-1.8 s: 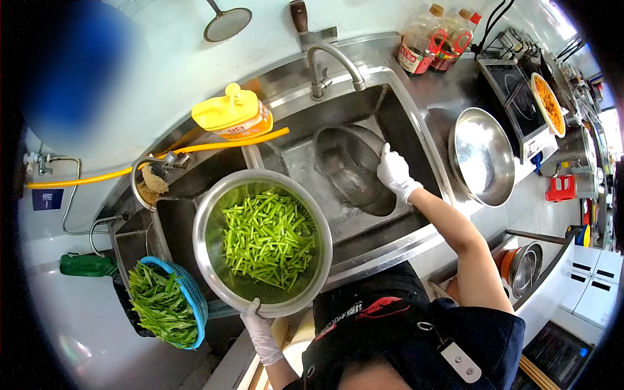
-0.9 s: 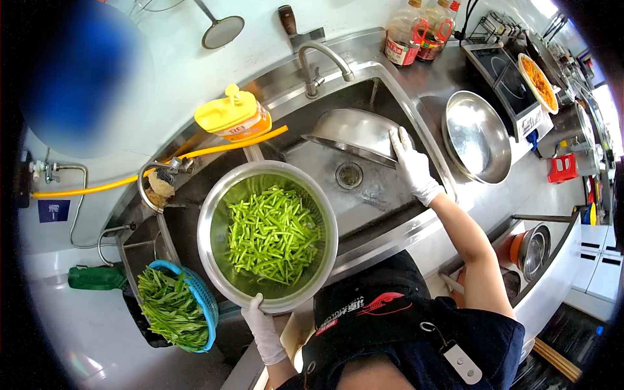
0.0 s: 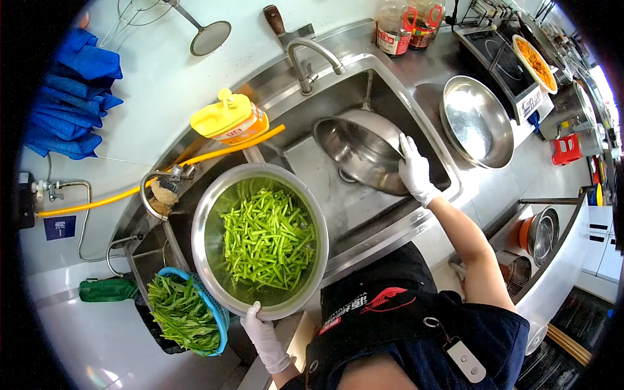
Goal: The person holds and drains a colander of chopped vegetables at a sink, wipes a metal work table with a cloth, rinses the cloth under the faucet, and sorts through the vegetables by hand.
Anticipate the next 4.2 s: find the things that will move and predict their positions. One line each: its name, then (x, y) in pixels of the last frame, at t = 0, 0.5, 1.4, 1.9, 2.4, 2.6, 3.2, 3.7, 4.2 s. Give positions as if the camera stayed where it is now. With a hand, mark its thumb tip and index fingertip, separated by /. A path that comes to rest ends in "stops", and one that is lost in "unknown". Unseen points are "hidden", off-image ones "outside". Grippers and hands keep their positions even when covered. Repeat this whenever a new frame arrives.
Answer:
steel colander of chopped green stems: (260, 242) (264, 238) (264, 241) (261, 246) (265, 252) (266, 253) (271, 249) (265, 247) (273, 248)
steel washing basin: (364, 151) (368, 140) (396, 149) (426, 180) (404, 314) (349, 287) hidden hidden hidden
left hand: (256, 306)/(254, 301) (258, 302)/(258, 298) (270, 294)/(261, 290) (258, 296)/(252, 292) (260, 296)/(256, 294) (258, 297)/(255, 294) (263, 300)/(259, 296) (262, 291)/(258, 291) (259, 293)/(254, 285)
right hand: (406, 159)/(404, 135) (424, 164)/(410, 134) (493, 173)/(508, 154) (505, 220)/(502, 202) (444, 310)/(440, 310) (385, 292)/(382, 288) (333, 257)/(332, 254) (350, 253)/(350, 232) (343, 254)/(344, 246)

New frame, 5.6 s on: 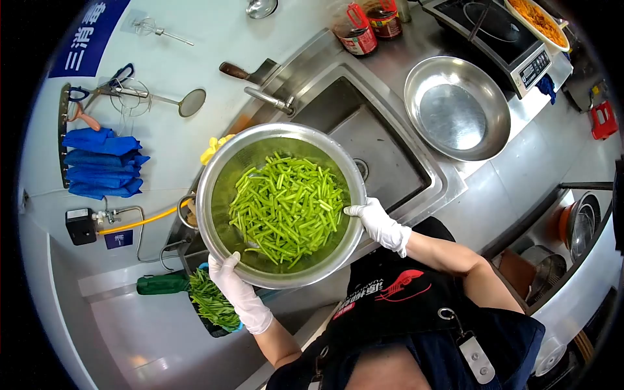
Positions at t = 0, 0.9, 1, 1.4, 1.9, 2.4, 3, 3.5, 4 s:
steel colander of chopped green stems: (282, 206) (277, 206) (277, 206) (276, 208) (276, 208) (274, 207) (264, 209) (290, 196) (272, 202)
left hand: (236, 255)/(227, 242) (229, 252)/(220, 240) (229, 252)/(221, 241) (228, 255)/(220, 240) (228, 254)/(220, 236) (224, 251)/(219, 234) (215, 255)/(208, 239) (250, 245)/(243, 234) (215, 242)/(208, 225)
right hand: (345, 210)/(344, 204) (339, 210)/(337, 207) (339, 212)/(336, 208) (339, 213)/(335, 210) (336, 213)/(334, 212) (334, 214)/(332, 213) (327, 210)/(327, 212) (352, 195)/(351, 193) (337, 208)/(336, 205)

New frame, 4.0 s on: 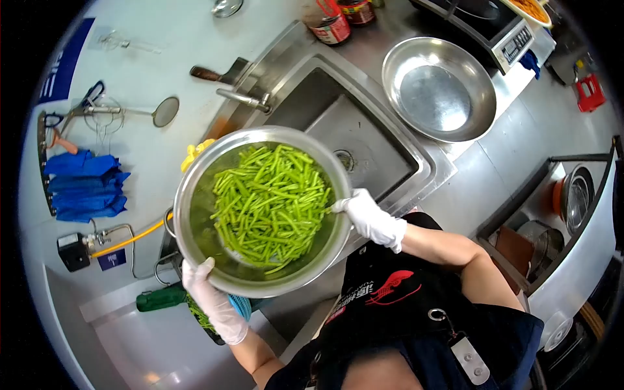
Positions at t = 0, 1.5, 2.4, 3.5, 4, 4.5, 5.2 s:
steel colander of chopped green stems: (263, 211) (248, 217) (243, 220) stops
left hand: (209, 262)/(200, 244) (182, 281)/(169, 262) (179, 281)/(166, 261) (188, 285)/(170, 263) stops
right hand: (334, 207)/(332, 203) (318, 224)/(312, 222) (310, 224)/(306, 224) (312, 224)/(307, 216) stops

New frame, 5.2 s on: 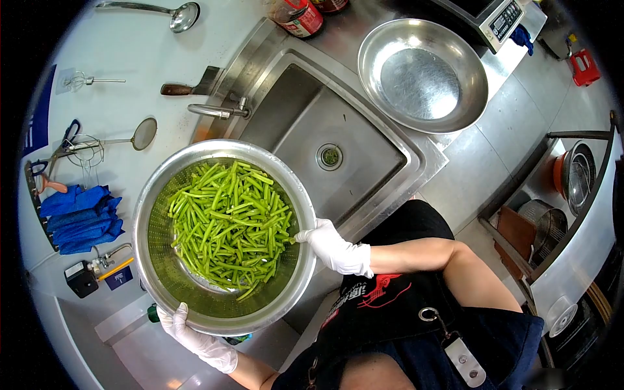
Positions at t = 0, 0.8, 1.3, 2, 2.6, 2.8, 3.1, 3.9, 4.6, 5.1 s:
steel colander of chopped green stems: (225, 237) (222, 237) (221, 237) (221, 238) (223, 239) (223, 240) (225, 241) (260, 230) (261, 224) (270, 193)
left hand: (183, 309)/(165, 289) (187, 315)/(167, 298) (186, 316)/(166, 300) (185, 317)/(165, 301) (185, 318)/(165, 300) (186, 317)/(166, 300) (189, 318)/(167, 300) (233, 283)/(225, 276) (257, 272)/(250, 265) (285, 239)/(286, 241)

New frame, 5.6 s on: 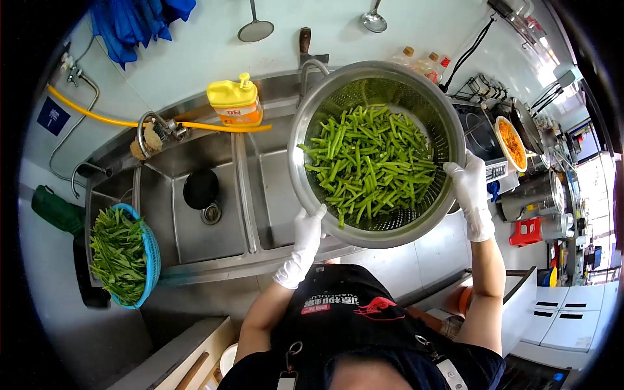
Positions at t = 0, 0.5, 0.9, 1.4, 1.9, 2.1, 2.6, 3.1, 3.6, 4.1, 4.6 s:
steel colander of chopped green stems: (376, 155) (372, 161) (372, 170) (375, 174) (375, 175) (376, 174) (377, 173) (376, 172) (372, 170) stops
left hand: (323, 205)/(322, 209) (306, 203)/(309, 218) (307, 209)/(306, 229) (306, 213)/(305, 233) (306, 213)/(306, 235) (306, 213)/(307, 235) (307, 213)/(307, 234) (305, 212)/(306, 235) (305, 211)/(304, 232) (308, 213)/(309, 232) (309, 211)/(310, 231)
right hand: (449, 166)/(444, 149) (454, 159)/(449, 144) (462, 150)/(459, 140) (469, 146)/(465, 130) (469, 145)/(466, 137) (469, 142)/(466, 132) (469, 146)/(467, 134) (466, 130)/(467, 132) (457, 114)/(465, 125) (451, 108)/(460, 118) (448, 108)/(451, 113)

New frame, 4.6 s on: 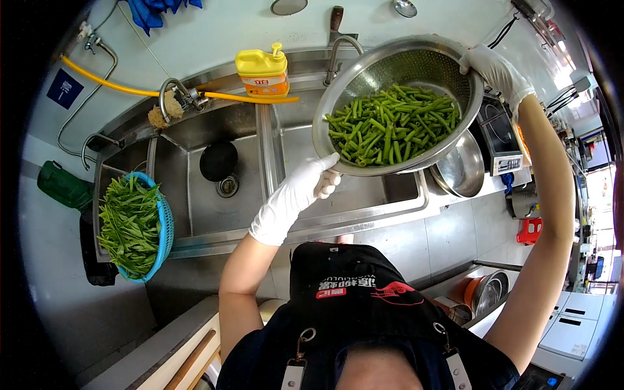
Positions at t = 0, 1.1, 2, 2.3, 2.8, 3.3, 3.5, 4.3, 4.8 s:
steel colander of chopped green stems: (398, 109) (395, 107) (385, 149) (363, 175) (366, 168) (401, 143) (416, 135) (410, 130) (407, 127)
left hand: (335, 153)/(336, 172) (338, 156)/(340, 173) (330, 184)/(328, 193) (314, 194)/(311, 199) (313, 172)/(315, 172) (321, 85)/(304, 99) (324, 62)/(309, 76) (338, 13)/(324, 24) (334, 7)/(319, 17)
right hand: (464, 65)/(467, 71) (457, 58)/(468, 62) (460, 161)/(452, 158) (422, 187)/(420, 183) (417, 186)/(412, 184) (444, 161)/(441, 166) (463, 149)/(460, 155) (452, 156)/(443, 159) (450, 156)/(441, 160)

